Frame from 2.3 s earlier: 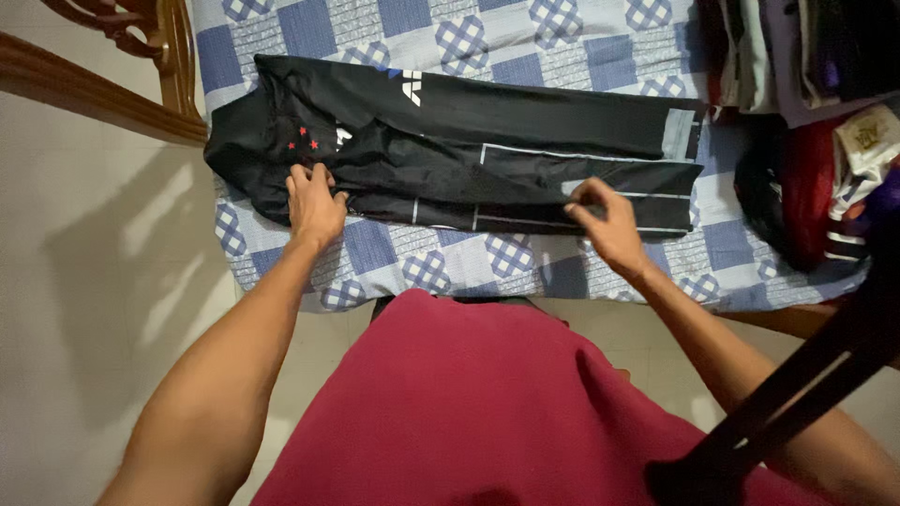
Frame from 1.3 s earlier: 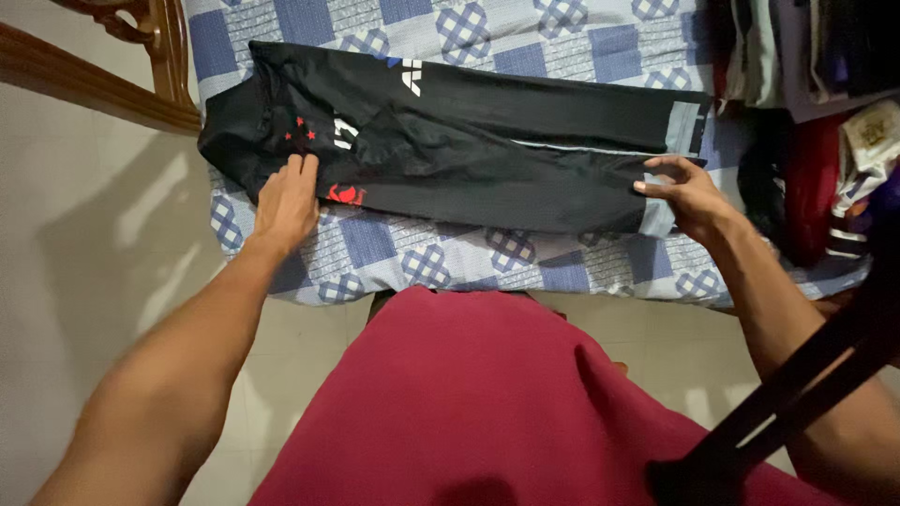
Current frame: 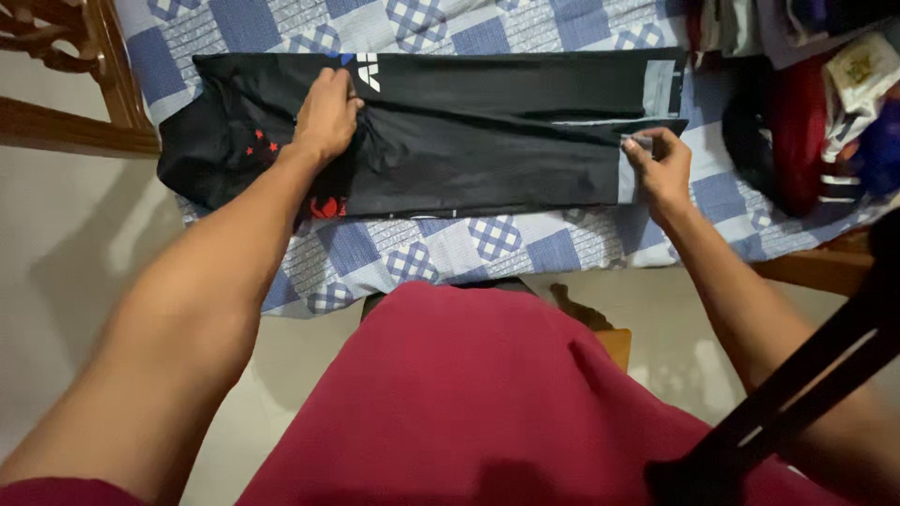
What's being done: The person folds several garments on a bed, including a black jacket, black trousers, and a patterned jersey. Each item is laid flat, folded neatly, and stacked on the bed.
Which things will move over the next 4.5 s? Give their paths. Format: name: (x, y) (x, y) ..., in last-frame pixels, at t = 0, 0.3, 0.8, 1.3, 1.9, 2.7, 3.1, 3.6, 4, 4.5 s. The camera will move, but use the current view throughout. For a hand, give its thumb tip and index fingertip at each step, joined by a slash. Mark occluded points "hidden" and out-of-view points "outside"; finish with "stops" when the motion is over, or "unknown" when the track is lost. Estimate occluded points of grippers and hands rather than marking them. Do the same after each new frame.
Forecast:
black New Zealand polo jersey: (429, 136) (430, 134) (426, 135) (414, 140) (409, 138) (397, 140) (388, 147) (374, 155) (372, 154) (368, 169)
left hand: (361, 99)/(349, 92) (377, 127)/(355, 98) (362, 191)/(323, 141) (267, 216)/(259, 207) (251, 184)/(218, 154) (207, 212)/(206, 203) (223, 234)/(209, 215) (220, 241)/(207, 235) (203, 242)/(193, 229) (229, 192)/(217, 186)
right hand: (624, 143)/(632, 140) (631, 130)/(639, 128) (636, 131)/(642, 132) (662, 126)/(664, 129) (672, 120)/(660, 123) (656, 156)/(667, 155) (521, 128)/(530, 100) (372, 124)/(381, 112) (368, 112)/(380, 105) (336, 137)/(349, 112)

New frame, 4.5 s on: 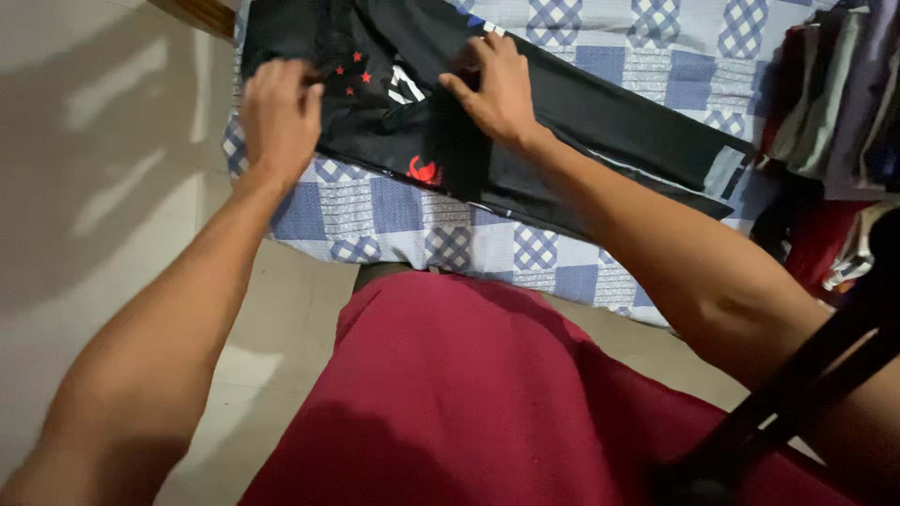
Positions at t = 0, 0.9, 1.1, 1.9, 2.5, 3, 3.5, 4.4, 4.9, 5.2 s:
black New Zealand polo jersey: (461, 124) (498, 120) (502, 124) (504, 127) (490, 135) (503, 140) (508, 137) (514, 137) (527, 136) (533, 135)
left hand: (319, 87)/(309, 76) (370, 3)/(341, 15) outside/(345, 8) outside outside (354, 6)/outside (351, 15)/outside (438, 158)/(453, 112) (491, 154)/(516, 106) (493, 146)/(510, 97)
right hand: (444, 80)/(466, 62) (426, 120)/(431, 101) (426, 121)/(433, 102) (429, 87)/(441, 59) (467, 66)/(487, 60) (566, 103)/(582, 91) (622, 121)/(644, 112) (700, 210)/(729, 203) (689, 243)/(701, 247) (735, 230)/(741, 235)

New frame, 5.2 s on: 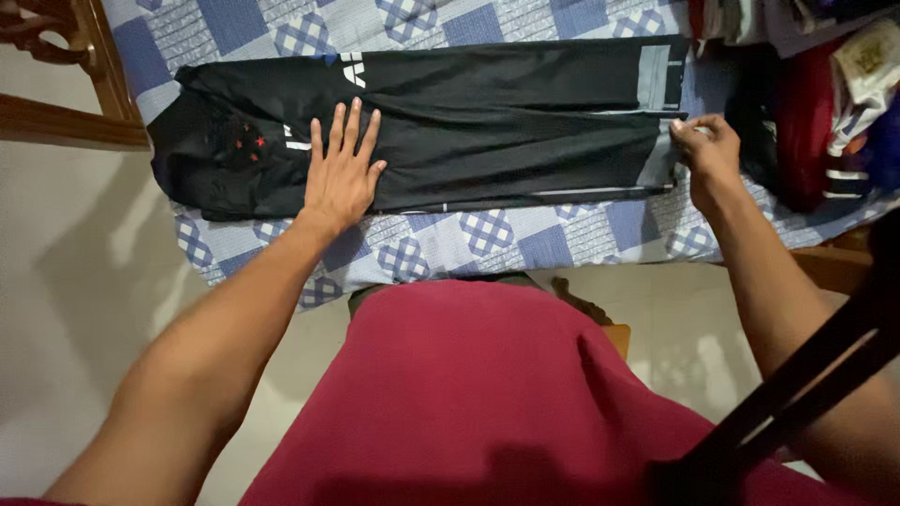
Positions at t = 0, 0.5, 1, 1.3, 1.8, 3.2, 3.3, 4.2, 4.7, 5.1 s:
black New Zealand polo jersey: (422, 132) (421, 131) (428, 132) (427, 133) (425, 129) (350, 155) (345, 158) (278, 202) (306, 187) (308, 192)
left hand: (385, 163)/(376, 113) (382, 163)/(368, 111) (385, 166)/(365, 113) (385, 167)/(364, 114) (384, 165)/(362, 113) (403, 180)/(392, 135) (455, 215)/(450, 157) (269, 218)/(245, 209) (262, 226)/(238, 217) (321, 232)/(271, 202)
right hand: (675, 126)/(685, 127) (662, 136)/(683, 123) (633, 125)/(661, 144) (641, 110)/(685, 115) (648, 87)/(674, 80) (490, 94)/(510, 99) (490, 100)/(502, 108) (259, 99)/(267, 97) (268, 115)/(252, 73) (353, 183)/(393, 152)

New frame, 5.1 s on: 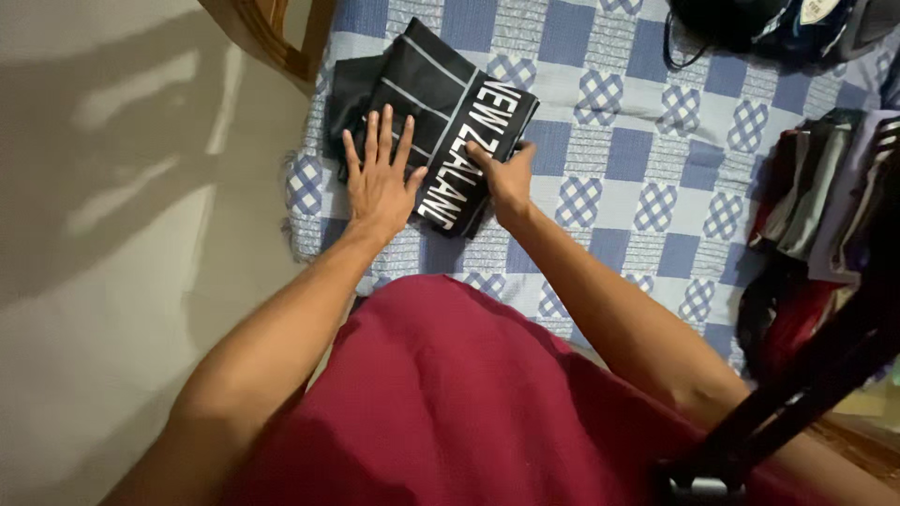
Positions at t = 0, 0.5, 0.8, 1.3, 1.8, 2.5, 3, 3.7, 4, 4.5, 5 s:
black New Zealand polo jersey: (433, 129) (453, 102) (483, 102) (466, 128) (464, 128) (479, 121) (462, 128) (465, 128) (461, 128) (464, 131) (470, 125)
left hand: (425, 169)/(408, 116) (376, 71)/(453, 75) (379, 136)/(424, 126) (410, 110)/(403, 90) (488, 65)/(462, 52) (460, 38)/(457, 39) (434, 38)/(429, 47) (435, 63)/(418, 50) (426, 77)/(411, 70) (406, 102)/(406, 84) (428, 31)/(446, 61)
right hand: (473, 148)/(509, 145) (461, 139)/(474, 88) (444, 203)/(438, 149) (502, 165)/(522, 142) (475, 95)/(497, 73) (544, 66)/(555, 45) (553, 67)/(553, 64) stops

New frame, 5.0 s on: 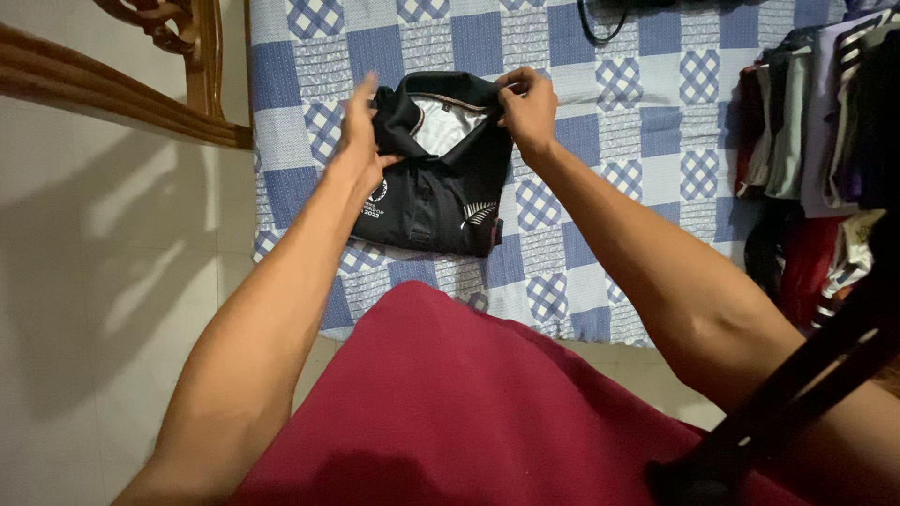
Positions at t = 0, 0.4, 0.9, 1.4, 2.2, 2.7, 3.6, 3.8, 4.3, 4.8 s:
black New Zealand polo jersey: (435, 166) (433, 167) (435, 164) (427, 161) (427, 165) (433, 169) (420, 160) (416, 157) (424, 163) (493, 230)
left hand: (372, 89)/(398, 110) (392, 98)/(397, 96) (403, 96)/(403, 81) (373, 114)/(407, 95) (395, 125)/(399, 109) (408, 152)/(391, 99) (360, 204)/(361, 195) (361, 190)/(365, 178) (378, 190)/(360, 145) (449, 242)/(448, 187)
right hand: (506, 95)/(500, 87) (505, 99)/(498, 89) (494, 91)/(497, 65) (466, 152)/(459, 134) (463, 139)/(463, 133) (499, 140)/(515, 123) (466, 216)/(466, 216) (459, 209)/(463, 203) (467, 213)/(470, 194) (546, 267)/(564, 213)

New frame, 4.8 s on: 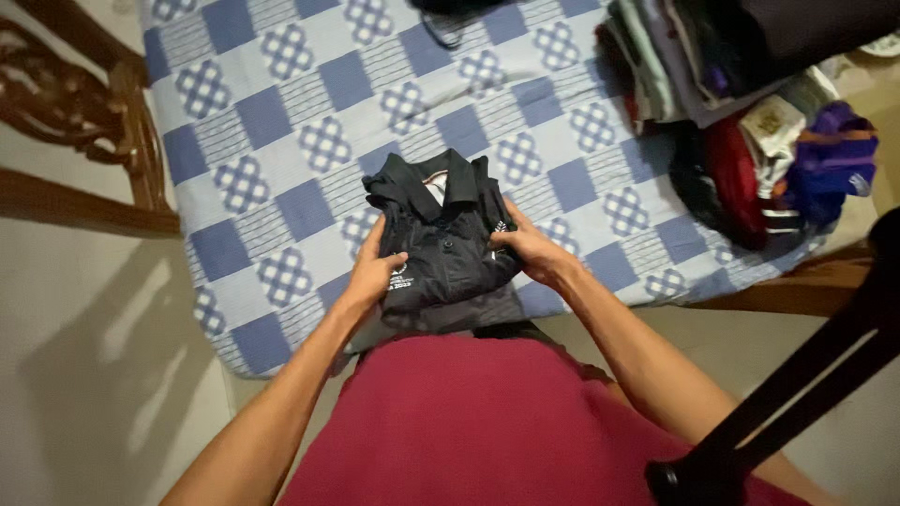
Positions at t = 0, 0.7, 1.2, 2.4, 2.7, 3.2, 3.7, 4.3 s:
black New Zealand polo jersey: (443, 236) (725, 82) outside outside outside stops
left hand: (404, 256)/(386, 213) (741, 76)/(731, 16) outside (761, 32)/outside (551, 180)/(539, 139) (505, 257)/(486, 210) (502, 246)/(491, 203) (475, 241)/(488, 233)
right hand: (490, 241)/(488, 194) (866, 66)/outside outside outside (781, 36)/(786, 13) (613, 222)/(610, 187) (611, 220)/(611, 182) (591, 212)/(601, 186)

